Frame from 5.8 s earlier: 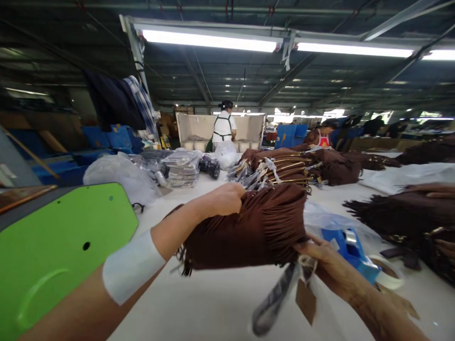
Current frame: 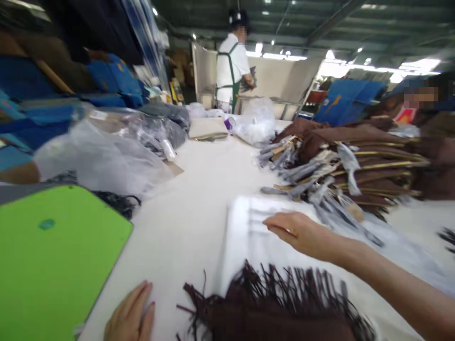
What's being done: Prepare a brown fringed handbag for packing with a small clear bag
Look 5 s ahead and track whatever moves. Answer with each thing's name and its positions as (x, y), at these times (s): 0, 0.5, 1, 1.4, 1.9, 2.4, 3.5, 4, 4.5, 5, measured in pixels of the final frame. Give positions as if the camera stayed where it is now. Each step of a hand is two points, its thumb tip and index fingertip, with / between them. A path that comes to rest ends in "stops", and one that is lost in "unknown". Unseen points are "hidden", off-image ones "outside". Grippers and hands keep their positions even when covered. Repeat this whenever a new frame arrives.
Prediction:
brown fringed handbag: (274, 317) outside outside outside outside outside outside hidden hidden outside
right hand: (271, 228)/(263, 231) outside outside unknown

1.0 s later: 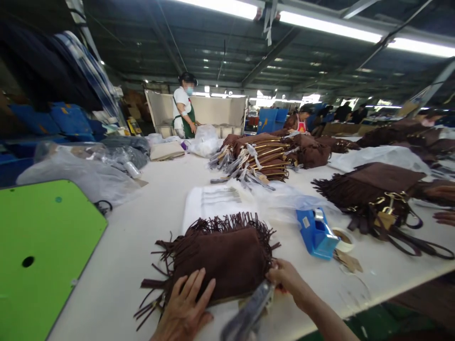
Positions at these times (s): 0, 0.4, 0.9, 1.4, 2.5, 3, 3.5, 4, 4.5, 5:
brown fringed handbag: (217, 262) (214, 235) (207, 261) (211, 245) (223, 227) (224, 226) (228, 220) (222, 245) (227, 272) (233, 279)
left hand: (215, 310)/(215, 282) (198, 262)/(206, 235) (209, 264)/(220, 261) (190, 273)/(194, 244) (183, 236)/(187, 228) (178, 214)/(185, 212) (166, 214)/(170, 209) (172, 264)/(183, 252) (227, 299)/(241, 276) (223, 294)/(238, 272)
right hand: (270, 277)/(270, 274) (258, 214)/(257, 216) (238, 290)/(222, 271) (245, 244)/(231, 234) unknown

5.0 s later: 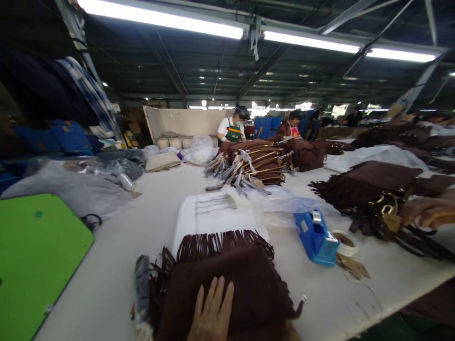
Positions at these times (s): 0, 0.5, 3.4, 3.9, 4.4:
brown fringed handbag: (226, 294) (217, 294) (203, 288) (200, 283) (218, 288)
left hand: (214, 313)/(231, 285) (228, 321)/(235, 299) outside (137, 297)/(174, 278) (185, 283)/(185, 262)

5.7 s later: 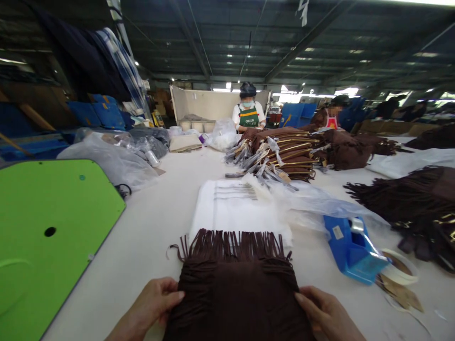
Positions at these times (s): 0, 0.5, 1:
brown fringed handbag: (238, 296) (263, 236) (244, 249)
right hand: (295, 284)/(296, 298) (281, 244)/(277, 244) (263, 235)/(252, 245)

